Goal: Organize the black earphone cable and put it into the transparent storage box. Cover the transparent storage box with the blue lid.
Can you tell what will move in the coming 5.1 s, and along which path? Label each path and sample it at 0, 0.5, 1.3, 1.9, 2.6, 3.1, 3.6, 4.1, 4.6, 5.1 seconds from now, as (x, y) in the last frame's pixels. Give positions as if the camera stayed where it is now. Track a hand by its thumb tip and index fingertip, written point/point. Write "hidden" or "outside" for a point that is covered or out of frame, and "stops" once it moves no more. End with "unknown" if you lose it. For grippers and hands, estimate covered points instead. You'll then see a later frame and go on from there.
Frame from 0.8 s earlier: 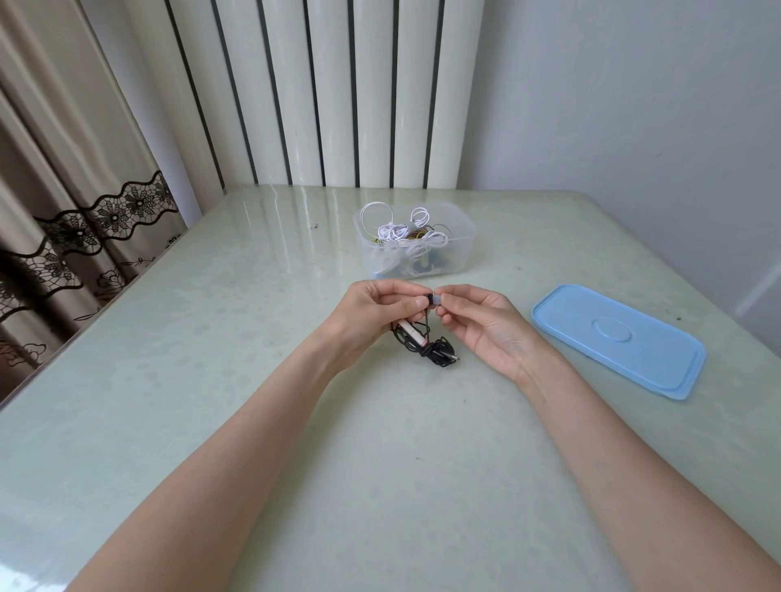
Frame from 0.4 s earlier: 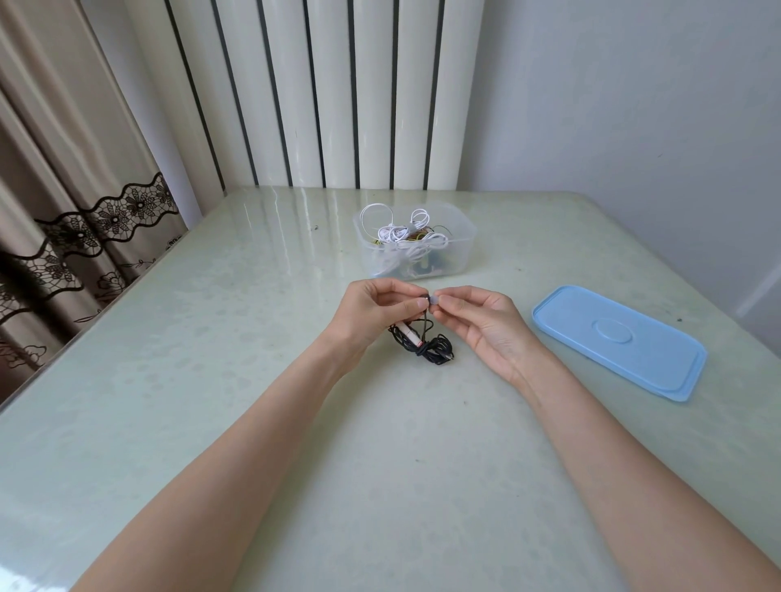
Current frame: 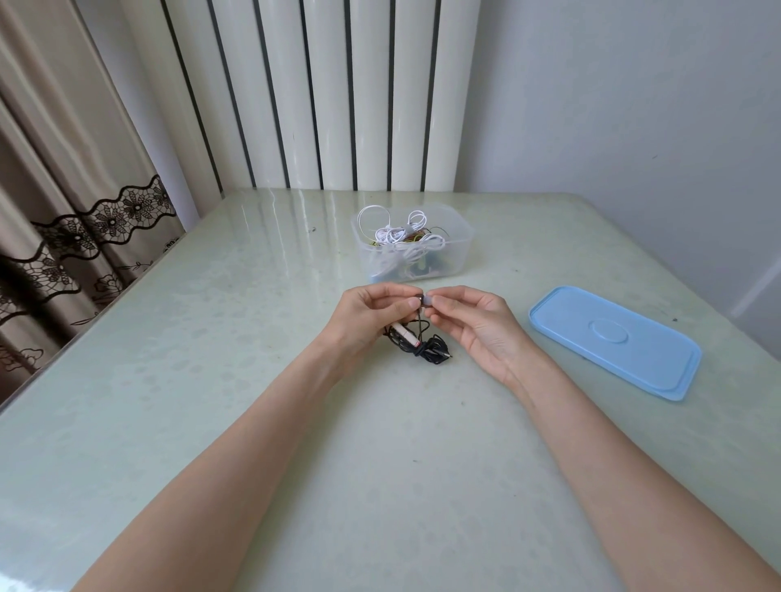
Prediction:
black earphone cable: (420, 342) (424, 342) (420, 342) (417, 343) (425, 342) (428, 340) (425, 326) (444, 188) (415, 217) (447, 239)
blue plastic lid: (613, 337) (613, 337) (613, 337) (613, 337) (613, 337) (613, 337) (613, 337) (613, 337) (613, 337) (586, 326)
left hand: (418, 305)/(423, 294) (427, 304)/(424, 295) (416, 305)/(417, 297) (420, 312)/(423, 306) (422, 306)/(423, 298) (420, 315)/(428, 294) (396, 288)/(400, 285) (374, 237)/(395, 225) (405, 234)/(414, 204) (435, 280)/(449, 249)
right hand: (432, 302)/(428, 295) (438, 301)/(432, 295) (433, 304)/(428, 295) (432, 312)/(427, 302) (435, 302)/(431, 293) (433, 304)/(429, 299) (426, 343)/(414, 316) (451, 192)/(435, 175) (467, 233)/(466, 224) (522, 317)/(526, 280)

